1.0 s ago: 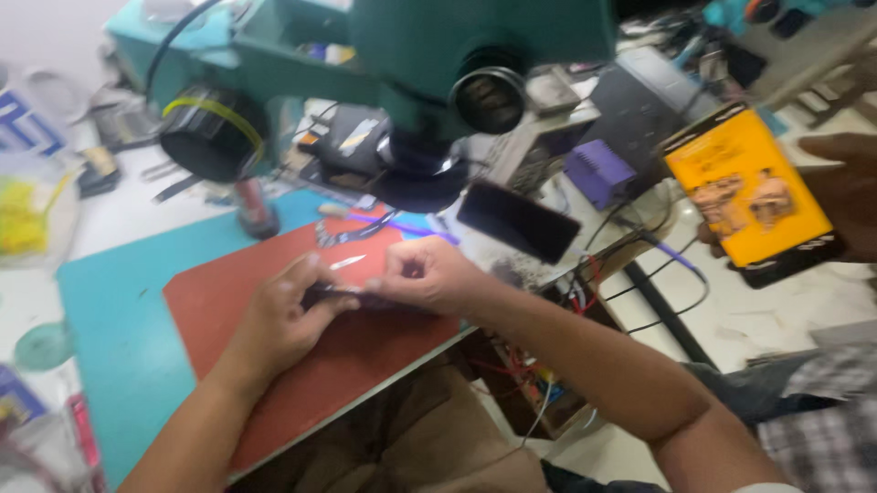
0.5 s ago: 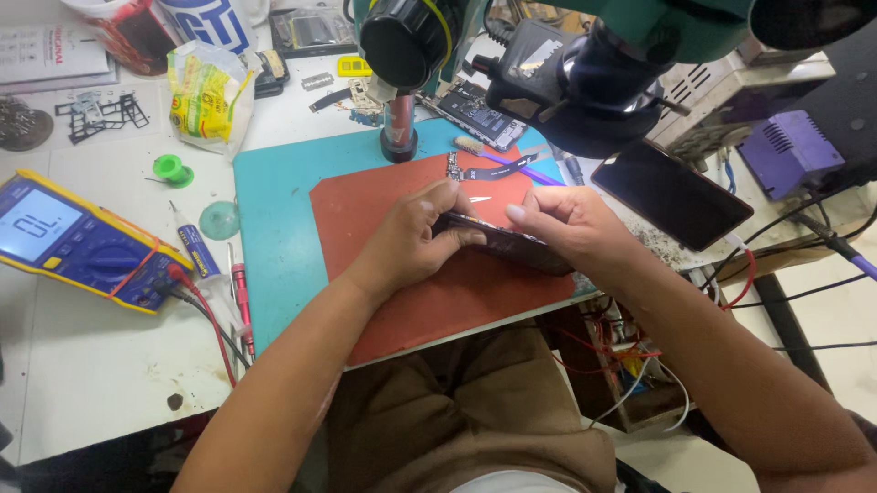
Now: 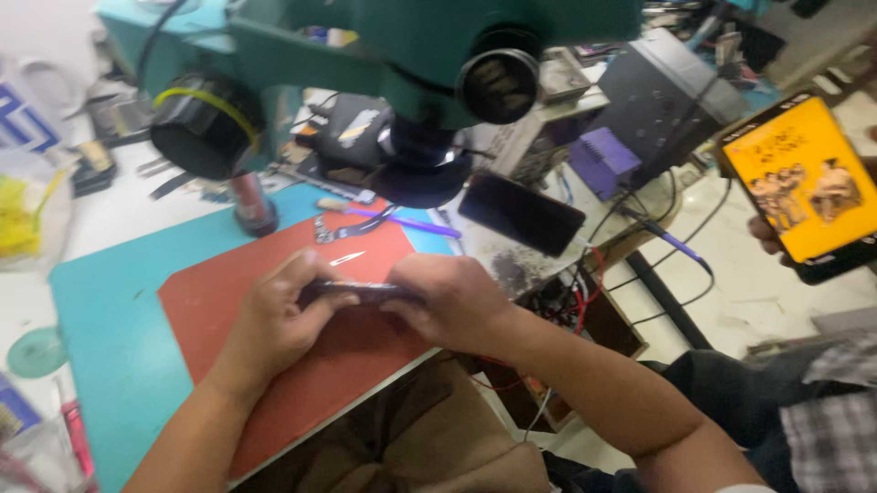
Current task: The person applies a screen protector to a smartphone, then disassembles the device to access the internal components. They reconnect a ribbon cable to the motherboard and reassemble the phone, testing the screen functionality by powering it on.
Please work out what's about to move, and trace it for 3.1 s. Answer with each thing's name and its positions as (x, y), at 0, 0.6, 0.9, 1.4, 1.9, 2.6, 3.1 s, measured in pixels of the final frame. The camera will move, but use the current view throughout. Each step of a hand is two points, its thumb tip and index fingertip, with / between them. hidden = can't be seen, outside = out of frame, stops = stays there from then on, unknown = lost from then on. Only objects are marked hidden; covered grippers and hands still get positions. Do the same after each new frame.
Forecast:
dark smartphone with screen sticker: (363, 292) (367, 293) (352, 293) (351, 319) (324, 295) (328, 295) (326, 282)
left hand: (347, 295)/(337, 285) (344, 295)/(339, 280) (335, 296)/(325, 283) (329, 312)/(321, 278) (289, 258)/(285, 238) (297, 262)/(296, 253) (301, 251)/(297, 245)
right hand: (389, 309)/(396, 289) (393, 295)/(392, 281) (381, 302)/(381, 286) (365, 331)/(367, 314) (342, 310)/(344, 295) (347, 310)/(352, 298) (351, 306)/(354, 291)

